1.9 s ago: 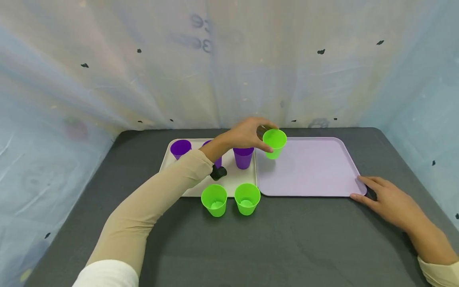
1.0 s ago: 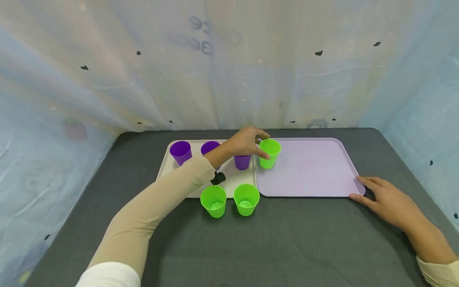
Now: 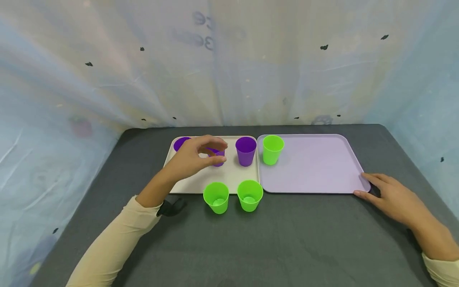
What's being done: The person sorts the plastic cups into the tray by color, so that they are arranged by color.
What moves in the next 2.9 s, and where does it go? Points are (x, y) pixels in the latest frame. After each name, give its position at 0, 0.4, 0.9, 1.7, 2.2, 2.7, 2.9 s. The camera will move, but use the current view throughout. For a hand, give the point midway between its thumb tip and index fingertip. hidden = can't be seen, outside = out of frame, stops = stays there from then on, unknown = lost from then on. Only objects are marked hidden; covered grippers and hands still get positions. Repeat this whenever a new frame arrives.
green plastic cup: (217, 198) (217, 198) (216, 198) (215, 194) (208, 185) (221, 169) (227, 161)
left hand: (223, 154) (216, 190) (216, 194) (215, 195) (208, 184) (220, 166) (227, 158)

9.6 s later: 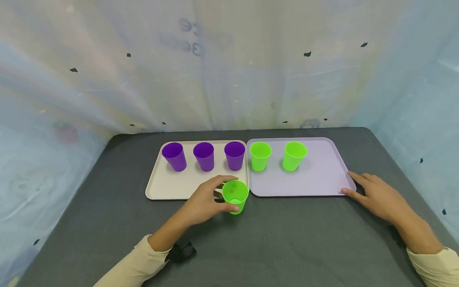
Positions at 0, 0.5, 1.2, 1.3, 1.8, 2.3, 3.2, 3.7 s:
green plastic cup: (235, 196) (229, 188) (262, 180) (264, 179) (276, 181) (291, 180) (318, 177) (332, 160)
left hand: (235, 194) (230, 184) (263, 178) (266, 177) (279, 180) (293, 180) (321, 176) (335, 159)

